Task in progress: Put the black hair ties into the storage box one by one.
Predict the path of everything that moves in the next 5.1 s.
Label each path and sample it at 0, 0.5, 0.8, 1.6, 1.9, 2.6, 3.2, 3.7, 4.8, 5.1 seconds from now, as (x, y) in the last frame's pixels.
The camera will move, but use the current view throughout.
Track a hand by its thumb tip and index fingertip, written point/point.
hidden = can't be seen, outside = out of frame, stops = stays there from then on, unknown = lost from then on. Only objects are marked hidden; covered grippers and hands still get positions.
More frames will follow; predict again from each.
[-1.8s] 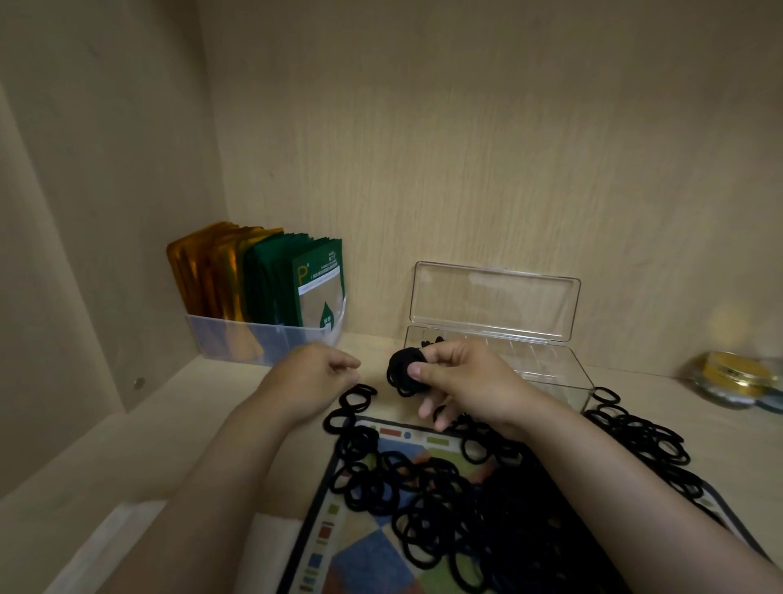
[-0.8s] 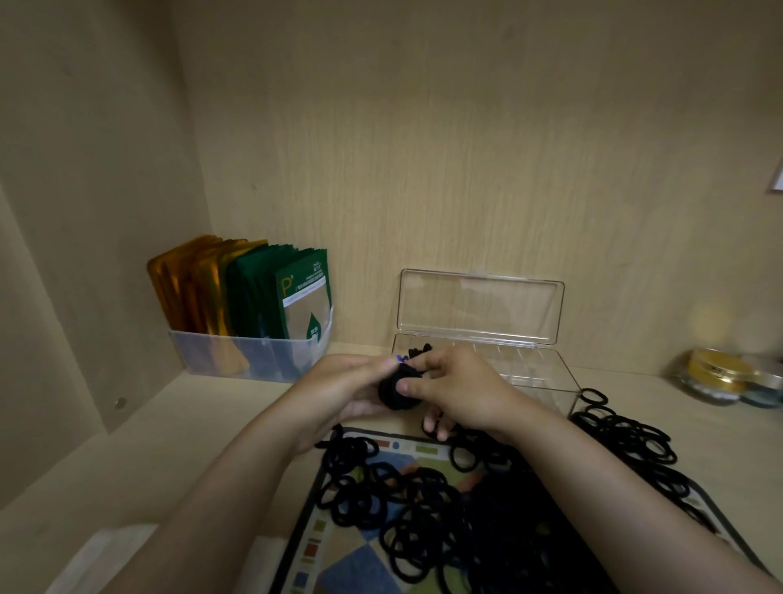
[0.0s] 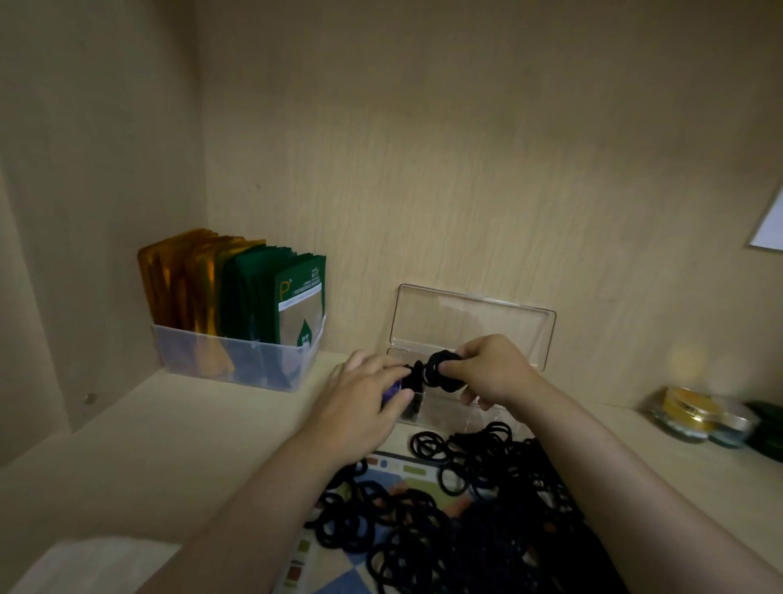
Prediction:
bunch of black hair ties: (444, 371) (430, 389) (435, 398) stops
bunch of black hair ties: hidden hidden hidden hidden hidden hidden (384, 445) (377, 484) (386, 440) (382, 489)
small bunch of black hair ties: (313, 447) (313, 447) (313, 447) (313, 447) (313, 447) (317, 440) (329, 467) (324, 446) (336, 428) (337, 432)
left hand: (411, 383)/(413, 361) (426, 405)/(430, 367) (429, 406)/(434, 368) (396, 379)/(409, 369) (352, 387)/(367, 393) (323, 434)/(328, 432) (336, 460)/(357, 449) (339, 436)/(337, 425) (335, 417)/(345, 408) (335, 420)/(351, 413)
right hand: (443, 367)/(447, 373) (437, 381)/(449, 379) (441, 370)/(440, 359) (446, 390)/(425, 383) (384, 430)/(366, 431) (345, 463)/(339, 454) (384, 435)/(369, 440) (373, 483)/(363, 483) (395, 429)/(365, 425) (386, 484)/(366, 479)

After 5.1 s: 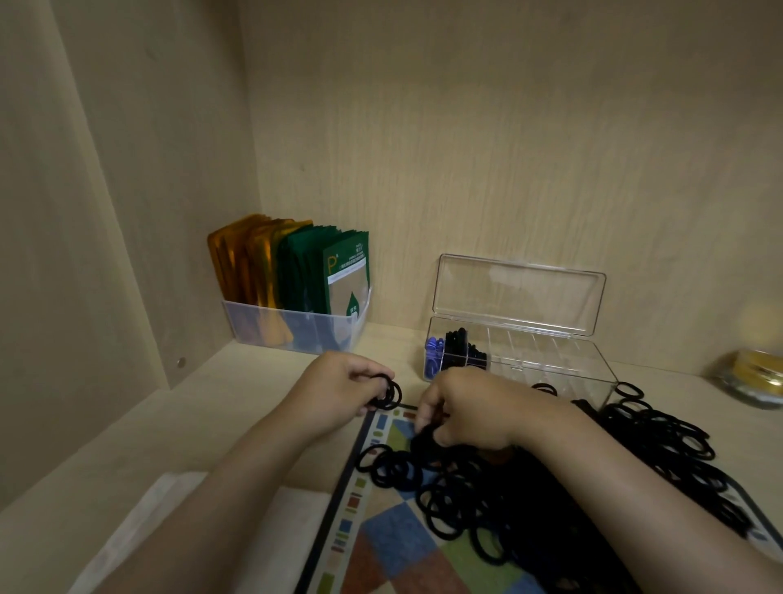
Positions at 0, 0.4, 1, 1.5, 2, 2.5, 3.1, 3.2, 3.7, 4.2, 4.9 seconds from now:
bunch of black hair ties: (428, 441) (422, 400) (423, 394) (413, 380) (446, 357) (484, 322) (471, 336) (471, 335) (478, 351) stops
left hand: (383, 380)/(397, 373) (386, 377)/(398, 363) (418, 379)/(434, 369) (409, 369)/(421, 356) (435, 333)/(447, 331) (449, 319)/(464, 310) (465, 337)/(469, 317) (466, 337)/(470, 316) (469, 340)/(467, 316) (469, 342)/(467, 318) (403, 402)/(425, 417)
right hand: (431, 436)/(413, 432) (426, 396)/(419, 399) (419, 389)/(418, 387) (413, 374)/(430, 358) (439, 348)/(437, 353) (478, 315)/(490, 327) (474, 336)/(488, 340) (473, 338)/(489, 346) (476, 345)/(475, 353) (484, 340)/(467, 342) (455, 422)/(435, 421)

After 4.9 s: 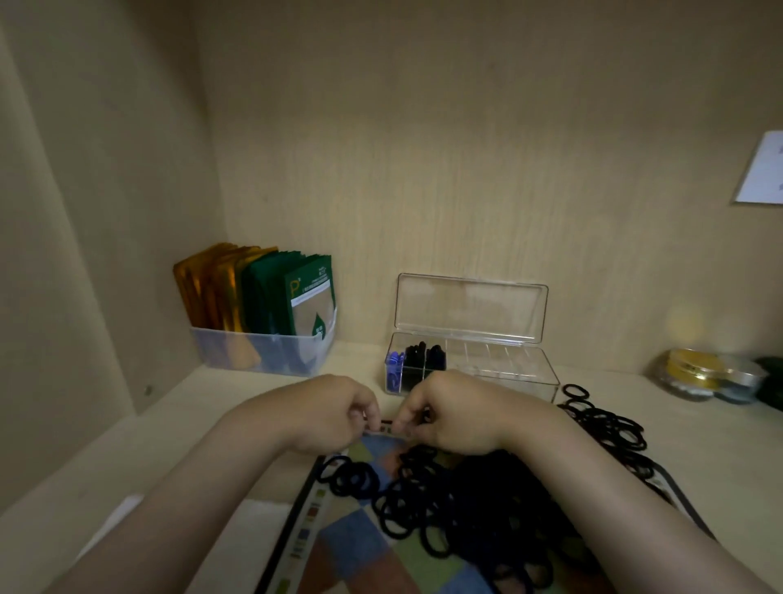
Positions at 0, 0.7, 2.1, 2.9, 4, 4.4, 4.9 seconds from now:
bunch of black hair ties: (350, 476) (355, 480) (395, 413) (366, 412) (398, 410) (399, 405) (427, 391)
left hand: (360, 415)/(381, 428) (360, 458)/(369, 457) (402, 411)/(409, 417) (366, 402)/(379, 387) (390, 385)/(408, 390) (396, 394)/(406, 388) (427, 385)/(435, 376)
right hand: (407, 431)/(390, 431) (414, 460)/(393, 451) (401, 401)/(381, 399) (396, 461)/(381, 446) (404, 402)/(407, 401) (406, 399)/(403, 378) (429, 367)/(426, 348)

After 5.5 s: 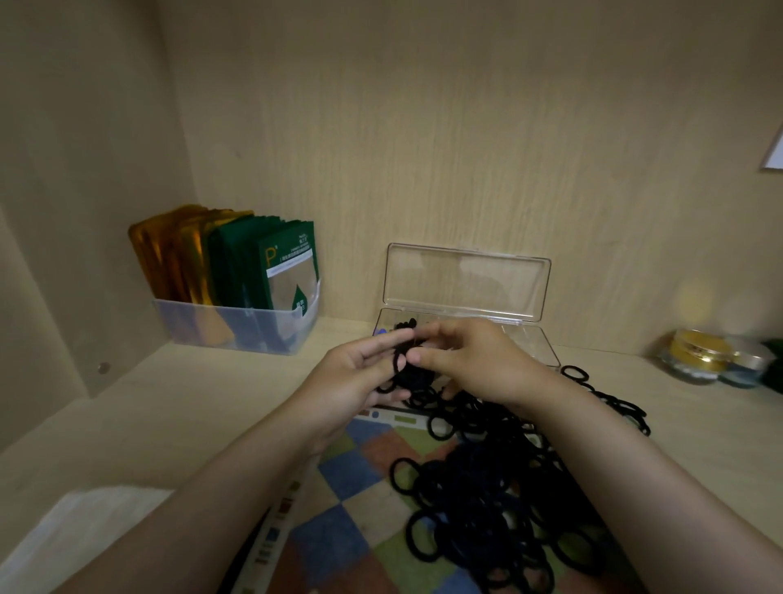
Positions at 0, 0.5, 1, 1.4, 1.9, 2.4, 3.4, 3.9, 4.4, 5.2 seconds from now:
bunch of black hair ties: (412, 370) (411, 370) (404, 366) (410, 365) (450, 308) (445, 333) (443, 355) (449, 347) stops
bunch of black hair ties: hidden hidden hidden hidden hidden (421, 397) (421, 397) (421, 397) (436, 399) (429, 369)
left hand: (404, 356)/(416, 332) (386, 369)/(397, 359) (387, 337)/(407, 351) (404, 363)/(416, 340) (437, 284)/(445, 284) (420, 312)/(436, 305) (437, 336)/(446, 332) (442, 345)/(450, 343) (426, 388)/(445, 371) (421, 372)/(423, 359)
right hand: (407, 354)/(407, 338) (421, 366)/(415, 362) (409, 361)/(407, 361) (412, 362)/(405, 360) (449, 303)/(451, 305) (444, 329)/(462, 333) (456, 352)/(449, 367) (466, 371)/(449, 370) (463, 402)/(458, 389) (438, 378)/(424, 373)

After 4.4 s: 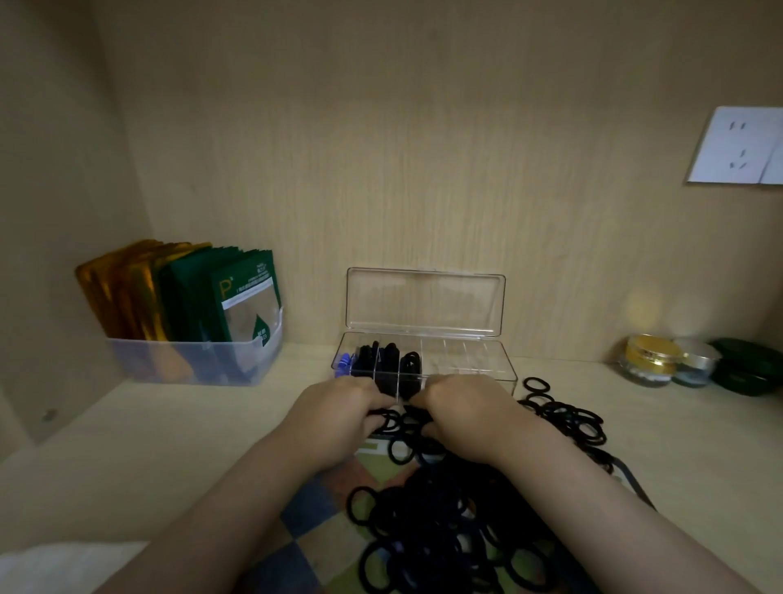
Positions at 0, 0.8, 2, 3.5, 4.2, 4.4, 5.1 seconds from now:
bunch of black hair ties: (399, 421) (386, 393) (359, 399) (391, 390) (422, 339) (417, 328) (409, 353)
left hand: (387, 412)/(406, 393) (379, 397)/(382, 383) (354, 389)/(368, 375) (388, 392)/(387, 373) (369, 352)/(379, 331) (374, 334)/(383, 312) (390, 345)/(399, 317)
right hand: (424, 423)/(420, 409) (392, 402)/(377, 398) (412, 446)/(406, 434) (393, 389)/(394, 399) (419, 334)/(425, 345) (414, 326)/(423, 330) (415, 347)/(420, 344)

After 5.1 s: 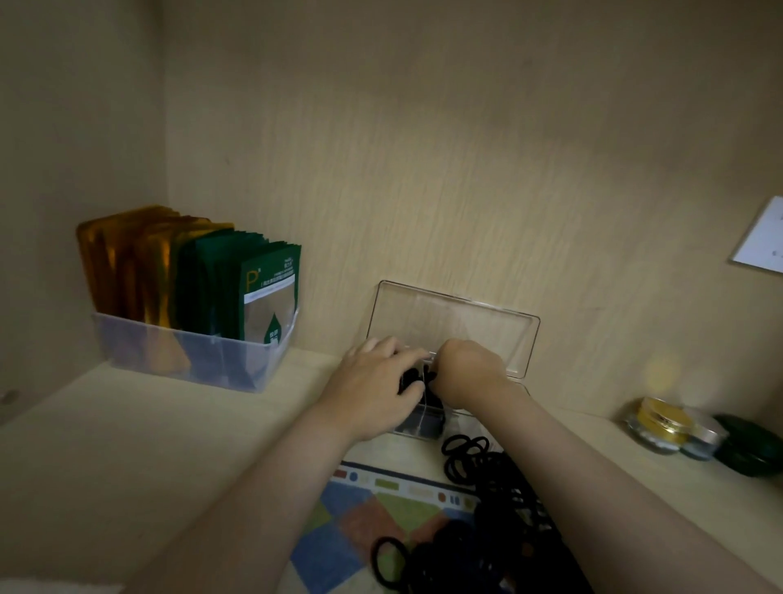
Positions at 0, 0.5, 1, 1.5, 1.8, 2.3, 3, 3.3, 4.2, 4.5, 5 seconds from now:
bunch of black hair ties: (464, 456) (464, 456) (464, 456) (466, 461) (465, 459) (448, 448) (455, 434) (435, 436) (445, 438) (416, 412) (417, 424)
left hand: (422, 374)/(431, 343) (426, 381)/(429, 357) (433, 379)/(442, 360) (452, 451)/(481, 457) (463, 476)/(467, 467) (444, 439)/(446, 448) (470, 429)/(465, 418) (439, 439)/(449, 416) (451, 432)/(455, 413) (431, 409)/(431, 386) (431, 424)/(431, 398)
right hand: (438, 377)/(444, 375) (449, 383)/(430, 387) (474, 386)/(444, 374) (528, 477)/(480, 468) (517, 500)/(461, 474) (479, 469)/(468, 457) (462, 429)/(452, 427) (469, 427)/(463, 426) (461, 437)/(462, 395) (464, 455)/(453, 444) (463, 449)/(470, 457)

